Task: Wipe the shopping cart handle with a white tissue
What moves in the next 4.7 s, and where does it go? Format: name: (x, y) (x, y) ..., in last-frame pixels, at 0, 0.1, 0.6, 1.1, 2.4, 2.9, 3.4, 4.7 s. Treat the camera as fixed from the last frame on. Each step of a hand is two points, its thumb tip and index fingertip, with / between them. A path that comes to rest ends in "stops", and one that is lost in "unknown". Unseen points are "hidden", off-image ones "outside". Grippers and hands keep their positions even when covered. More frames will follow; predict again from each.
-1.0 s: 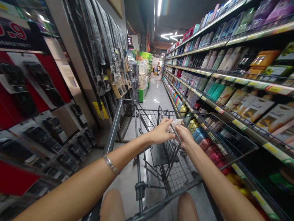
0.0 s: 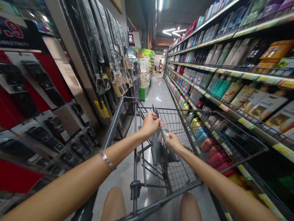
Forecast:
white tissue: (166, 136) (160, 139) (157, 142) (152, 140) (150, 126) (151, 132) (155, 144) (157, 151)
dark gray wire shopping cart: (174, 150) (171, 149) (179, 148) (175, 146) (172, 136) (172, 137) (173, 139) (172, 141)
left hand: (159, 120)/(157, 115) (155, 120)/(153, 115) (162, 119)/(157, 117) (156, 119)/(150, 116) (154, 115)/(147, 113) (154, 115)/(147, 114) stops
right hand: (162, 138)/(162, 140) (160, 142)/(158, 142) (159, 145)/(158, 144) (153, 143)/(152, 142) (150, 128)/(147, 128) (152, 133)/(150, 130) (153, 144)/(153, 141) (153, 151)/(153, 149)

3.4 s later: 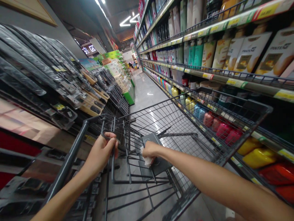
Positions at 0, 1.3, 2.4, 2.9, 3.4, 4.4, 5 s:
white tissue: (147, 158) (145, 175) (150, 169) (152, 156) (135, 149) (151, 159) (135, 155)
dark gray wire shopping cart: (158, 150) (156, 155) (157, 152) (156, 152) (157, 154) (156, 152) (155, 157)
right hand: (144, 160)/(142, 157) (140, 177)/(139, 175) (151, 175)/(148, 169) (153, 162)/(152, 158) (132, 153)/(134, 149) (153, 164)/(153, 160) (136, 161)/(137, 160)

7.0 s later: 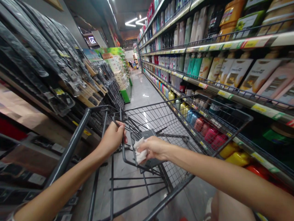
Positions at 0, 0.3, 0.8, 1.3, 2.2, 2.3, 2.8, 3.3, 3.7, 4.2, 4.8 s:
white tissue: (140, 152) (138, 129) (144, 140) (143, 140) (139, 135) (141, 138) (144, 139) (125, 131) (118, 120) (132, 132) (115, 122)
right hand: (139, 154)/(138, 150) (137, 132)/(135, 129) (146, 144)/(142, 146) (145, 144)/(141, 144) (139, 136)/(137, 140) (141, 138)/(139, 142) (143, 138)/(142, 140) (127, 132)/(124, 133) (122, 123)/(118, 120) (134, 134)/(130, 137) (117, 123)/(110, 118)

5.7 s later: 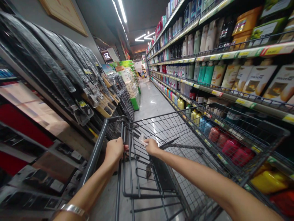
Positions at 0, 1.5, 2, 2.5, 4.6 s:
white tissue: (143, 140) (159, 168) (153, 173) (168, 191) (167, 173)
dark gray wire shopping cart: (167, 163) (169, 165) (169, 165) (169, 164) (174, 165)
left hand: (122, 139)/(126, 141) (125, 137)/(128, 139) (125, 137)/(129, 139) (124, 137)/(129, 139) (129, 135)/(131, 139)
right hand: (145, 149)/(140, 146) (162, 175)/(160, 172) (158, 182)/(156, 178) (171, 194)/(170, 193) (174, 177)/(168, 174)

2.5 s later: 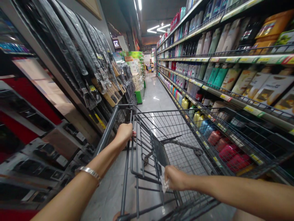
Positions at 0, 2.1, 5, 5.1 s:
white tissue: (164, 180) (166, 165) (215, 195) (218, 193)
right hand: (168, 183)/(167, 182) (173, 169)/(167, 166) (220, 191)/(225, 204) (222, 188)/(230, 203)

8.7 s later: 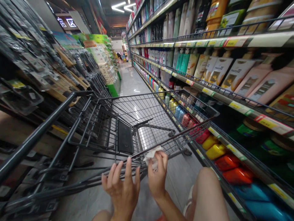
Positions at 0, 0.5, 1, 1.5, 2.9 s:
white tissue: (153, 156) (181, 137) (187, 134) (186, 135) (203, 127)
left hand: (136, 168)/(129, 158) (136, 161)/(135, 160) (138, 155)/(140, 156) (139, 156)/(141, 157) (140, 158)/(141, 158)
right hand: (154, 159)/(153, 153) (179, 140)/(182, 137) (188, 138)/(189, 133) (182, 136)/(184, 134) (207, 123)/(208, 122)

